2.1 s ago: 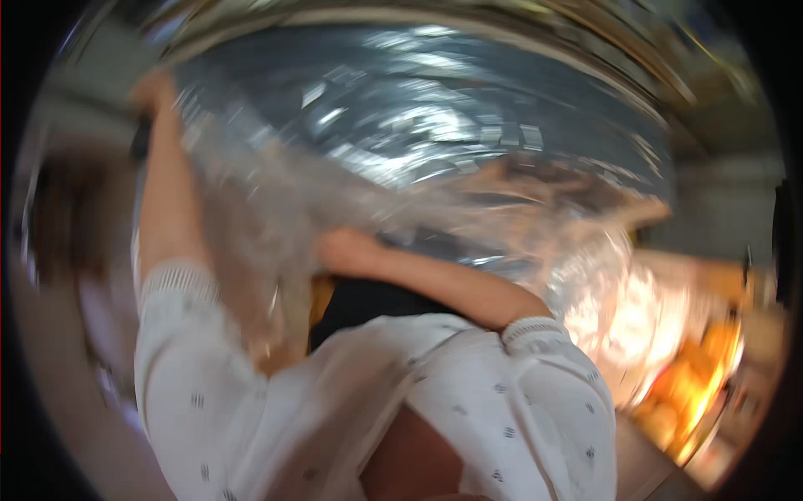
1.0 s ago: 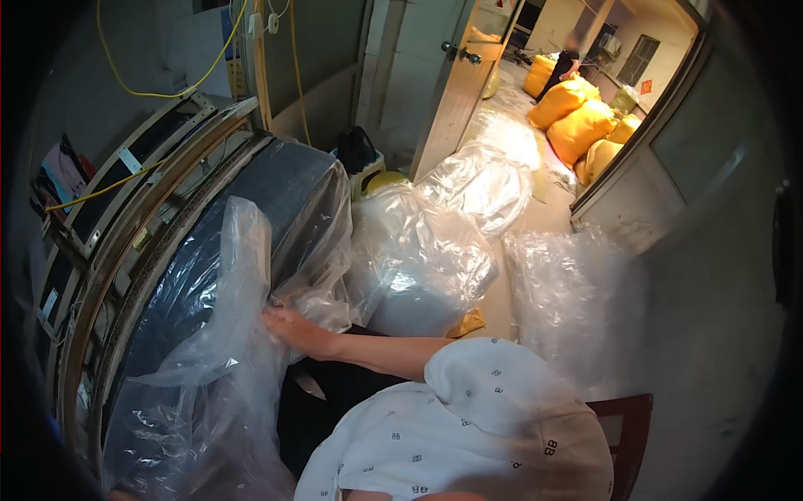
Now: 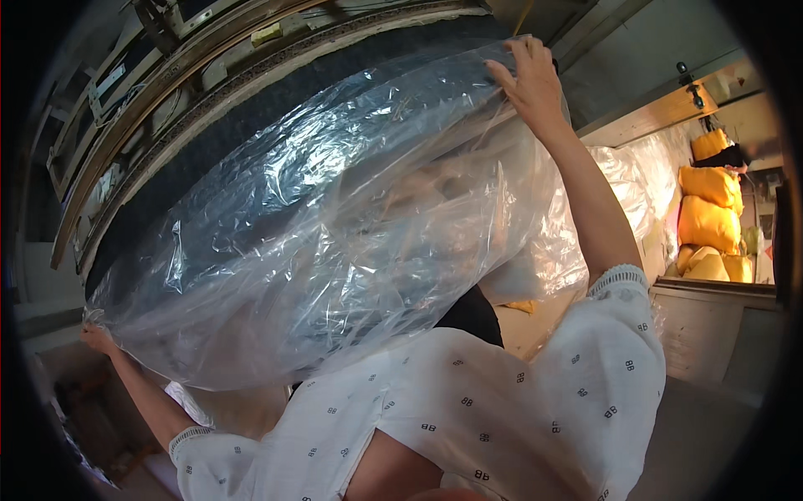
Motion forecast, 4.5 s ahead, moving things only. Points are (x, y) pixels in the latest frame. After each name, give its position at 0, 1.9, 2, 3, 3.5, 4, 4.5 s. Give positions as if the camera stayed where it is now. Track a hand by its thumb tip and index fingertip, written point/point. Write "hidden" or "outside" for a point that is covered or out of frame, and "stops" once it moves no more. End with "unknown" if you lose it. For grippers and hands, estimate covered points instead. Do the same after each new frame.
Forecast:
large clear plastic bag: (339, 225) (308, 189) (310, 188) (320, 175) (339, 207) (408, 194) (410, 202)
left hand: (85, 317)/(85, 322) (79, 275)/(70, 275) (84, 263)/(78, 263) (81, 274)/(83, 275) (121, 234)/(115, 222) (180, 172)/(176, 175) (141, 217)/(139, 223)
right hand: (500, 60)/(513, 50) (461, 3)/(463, 2) (466, 2)/(470, 2) outside/(479, 2) (535, 180)/(553, 166) (583, 142)/(569, 134) (592, 129)/(589, 105)

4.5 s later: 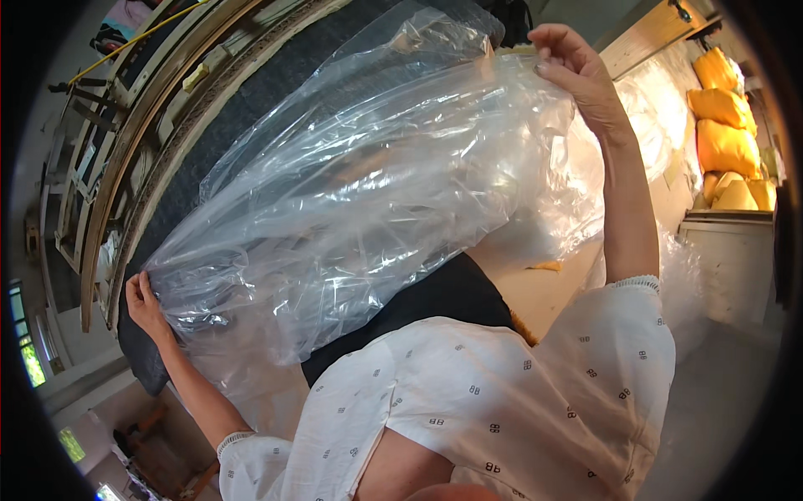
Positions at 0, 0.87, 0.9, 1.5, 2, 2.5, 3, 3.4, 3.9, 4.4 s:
large clear plastic bag: (358, 200) (296, 224) (295, 223) (281, 223) (308, 246) (257, 233) (259, 223) (251, 225) (252, 226) (271, 285)
left hand: (142, 275)/(143, 280) (139, 313)/(141, 315) (139, 313)/(141, 315) (136, 330)/(137, 329) (208, 404)/(210, 406) (121, 313)/(123, 311) (113, 279)/(115, 286) (108, 295)/(114, 298) (116, 350)/(121, 347) (226, 184)/(212, 151)
right hand: (546, 62)/(534, 35) (397, 22)/(405, 38) (394, 24)/(404, 41) (341, 17)/(348, 10) (326, 32)/(333, 26) (306, 2)/(316, 2) (314, 2)/outside outside (328, 43)/(335, 39) (309, 150)/(291, 155)

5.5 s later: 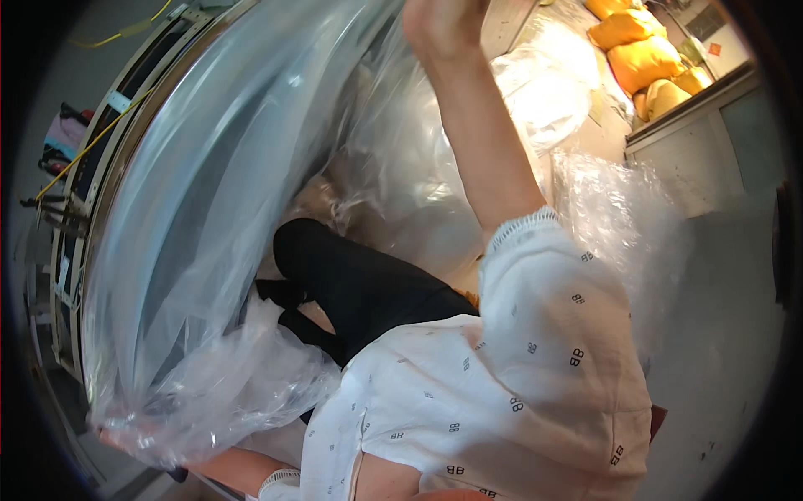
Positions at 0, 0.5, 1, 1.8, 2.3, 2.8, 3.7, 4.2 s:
large clear plastic bag: (220, 213) (245, 256) (255, 276) (259, 301) (223, 386) (222, 344) (274, 273) (276, 271)
left hand: (141, 417)/(131, 411) (171, 486)/(171, 487) (142, 452)/(142, 455) (126, 430)/(130, 431) (133, 435)/(136, 435) (133, 444)/(136, 446) (127, 420)/(126, 421) (148, 457)/(148, 461)
right hand: outside (327, 45)/(328, 33) (298, 51)/(299, 40) (278, 389)/(276, 388) (250, 387)/(254, 384) (332, 224)/(306, 200) (445, 6)/(435, 4) (315, 88)/(310, 71)

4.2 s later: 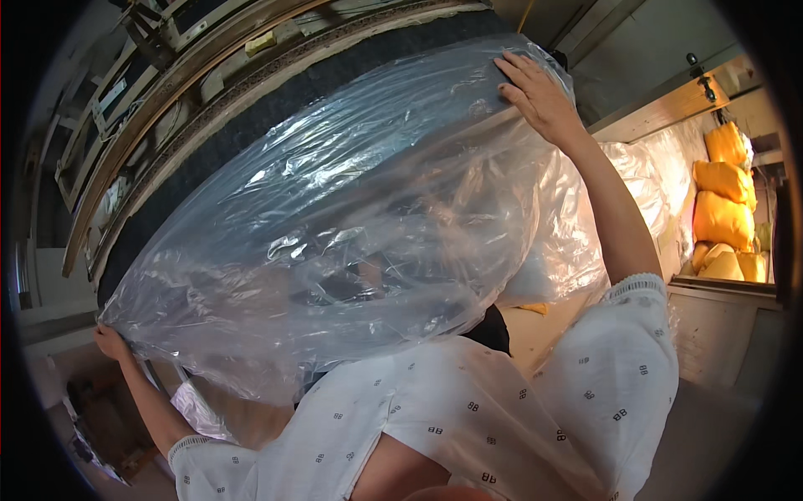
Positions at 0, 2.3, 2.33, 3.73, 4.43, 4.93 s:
large clear plastic bag: (351, 225) (273, 237) (272, 240) (330, 209) (330, 199) (311, 236)
left hand: (98, 321)/(96, 324) (98, 262)/(98, 262) (94, 267)/(95, 268) (108, 259)/(104, 253) (178, 230)/(176, 235) (161, 291)/(160, 293)
right hand: (503, 87)/(507, 67) outside outside (514, 158)/(536, 127) (497, 38)/(502, 38) (416, 107)/(406, 79)

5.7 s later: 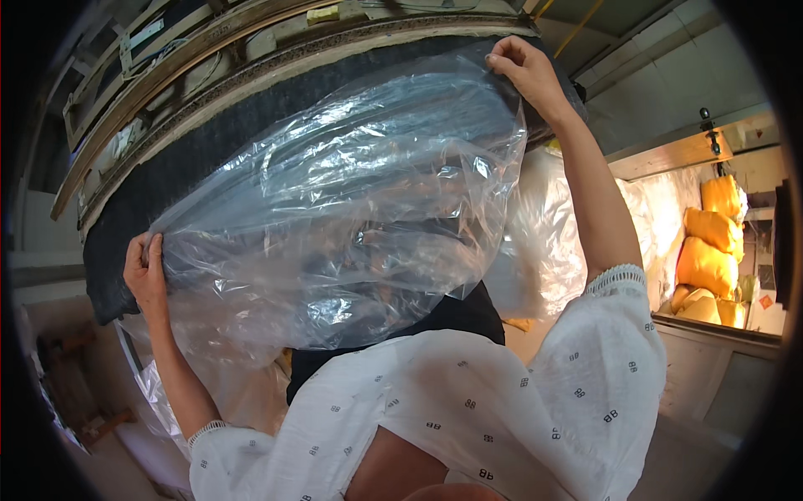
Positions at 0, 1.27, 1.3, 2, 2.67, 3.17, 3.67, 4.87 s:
large clear plastic bag: (345, 213) (324, 205) (324, 197) (312, 187) (307, 182) (329, 219) (311, 247) (280, 295)
left hand: (155, 239)/(152, 239) (101, 274)/(107, 270) (90, 265)/(97, 258) (127, 151)/(125, 166) (117, 169)/(115, 172) (267, 258)/(252, 248) (245, 376)/(226, 366) (274, 292)/(241, 282)
right hand: (491, 58)/(491, 57) (496, 3)/(490, 4) outside (464, 14)/(478, 15) (497, 8)/(500, 19) (505, 70)/(505, 64) (497, 61)/(500, 50) (489, 61)/(488, 49)

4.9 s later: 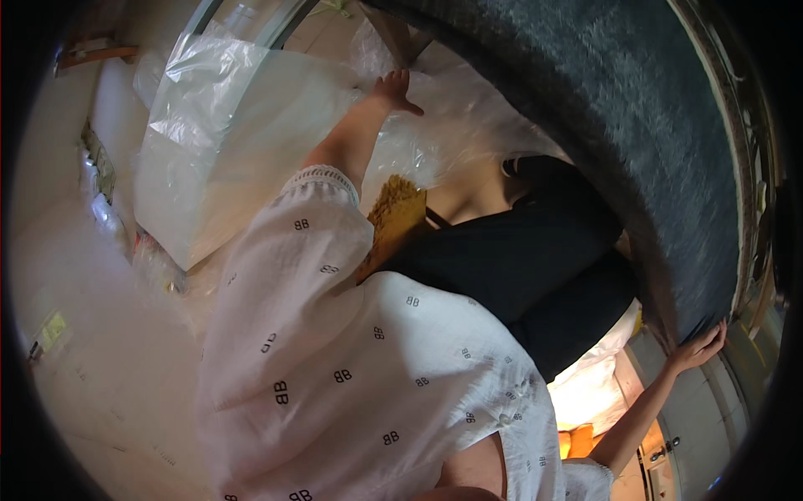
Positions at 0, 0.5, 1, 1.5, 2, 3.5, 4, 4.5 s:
large clear plastic bag: (420, 125) (403, 132) (361, 180) stops
large clear plastic bag: hidden hidden hidden hidden (585, 326) (607, 424) (656, 354) (621, 315)
left hand: (418, 116)/(403, 70) (387, 189)/(387, 177) (238, 158)/(235, 160) (519, 148)/(493, 140) (716, 224)/(700, 215) (620, 391)/(647, 384) unknown
right hand: (717, 329)/(723, 320) (714, 325)/(719, 319) (711, 312)/(718, 308) (633, 378)/(634, 374) (597, 304)/(593, 309) (635, 389)/(637, 387) (725, 392)/(735, 397) (699, 348)/(709, 350)

